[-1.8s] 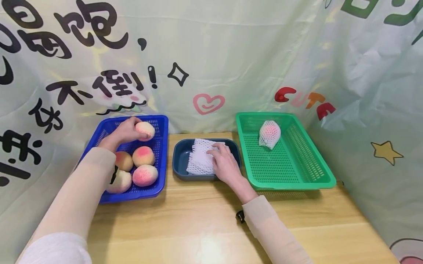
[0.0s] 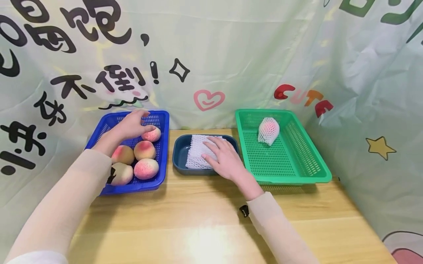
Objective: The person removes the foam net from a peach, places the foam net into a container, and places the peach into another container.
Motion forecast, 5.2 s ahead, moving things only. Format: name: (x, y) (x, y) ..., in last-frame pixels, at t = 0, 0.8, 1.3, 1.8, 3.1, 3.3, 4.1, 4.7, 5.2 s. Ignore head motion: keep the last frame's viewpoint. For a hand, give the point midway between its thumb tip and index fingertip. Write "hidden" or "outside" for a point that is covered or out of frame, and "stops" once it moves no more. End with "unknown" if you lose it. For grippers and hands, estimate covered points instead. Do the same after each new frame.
pink peach: (269, 129) (269, 129) (269, 129) (269, 130) (271, 128) (271, 124) (264, 113) (246, 135) (221, 169)
white foam net: (268, 131) (268, 131) (268, 131) (268, 132) (269, 130) (270, 127) (262, 117) (246, 139) (221, 172)
left hand: (154, 120) (147, 157) (149, 185) stops
right hand: (207, 149) (254, 116) (274, 108) (280, 115) (275, 120) (275, 116) (263, 107) (245, 131) (218, 168)

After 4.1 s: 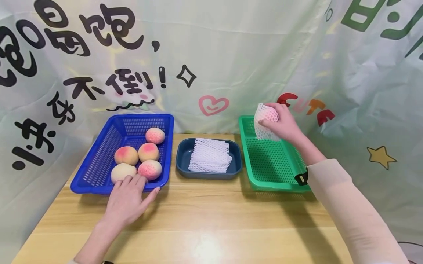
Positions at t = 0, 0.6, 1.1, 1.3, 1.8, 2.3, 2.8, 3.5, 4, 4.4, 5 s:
pink peach: (267, 119) (250, 139) (225, 171) (217, 184) (211, 202) (211, 200) (214, 197) (220, 195) stops
white foam net: (266, 122) (249, 143) (225, 175) (216, 187) (209, 202) (209, 201) (213, 198) (221, 197) stops
right hand: (266, 113) (248, 135) (222, 170) (215, 186) (210, 205) (207, 202) (208, 199) (230, 185) (266, 181) (278, 186) (278, 187)

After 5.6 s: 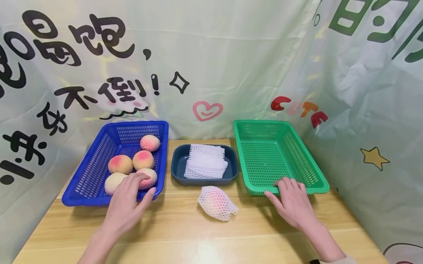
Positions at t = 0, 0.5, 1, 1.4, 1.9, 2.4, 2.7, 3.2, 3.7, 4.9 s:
pink peach: (215, 202) (215, 202) (215, 202) (216, 202) (215, 203) (215, 202) (214, 197) (213, 183) (210, 176) (211, 170)
white foam net: (217, 203) (217, 203) (217, 203) (218, 203) (218, 204) (219, 203) (218, 198) (217, 183) (213, 176) (212, 170)
left hand: (153, 185) (180, 173) (209, 183) (220, 196) (221, 203) (219, 202) (217, 198) (216, 184) (213, 178) (198, 161)
right hand: (275, 191) (275, 191) (275, 191) (274, 191) (274, 191) (274, 190) (275, 183) (259, 172) (229, 168) (218, 165)

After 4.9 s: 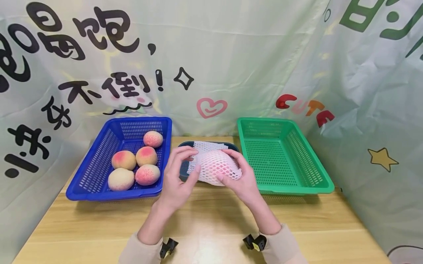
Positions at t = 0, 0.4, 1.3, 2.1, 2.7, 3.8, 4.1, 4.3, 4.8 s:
pink peach: (215, 168) (217, 166) (215, 168) (210, 169) (204, 165) (169, 157) (145, 151) (136, 142) (133, 128)
white foam net: (216, 168) (217, 166) (215, 169) (213, 170) (213, 167) (220, 153) (209, 159) (206, 163) (207, 159)
left hand: (203, 159) (200, 160) (212, 169) (212, 170) (209, 167) (173, 157) (149, 151) (143, 143) (139, 127)
right hand: (223, 163) (225, 162) (221, 164) (218, 166) (221, 165) (231, 152) (221, 154) stops

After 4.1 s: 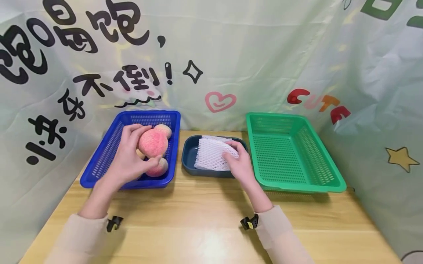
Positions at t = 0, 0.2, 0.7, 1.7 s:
pink peach: (153, 144) (145, 135) (143, 122) (143, 136)
left hand: (157, 144) (152, 136) (148, 120) (144, 135)
right hand: (228, 149) (225, 150) (228, 150) (218, 165)

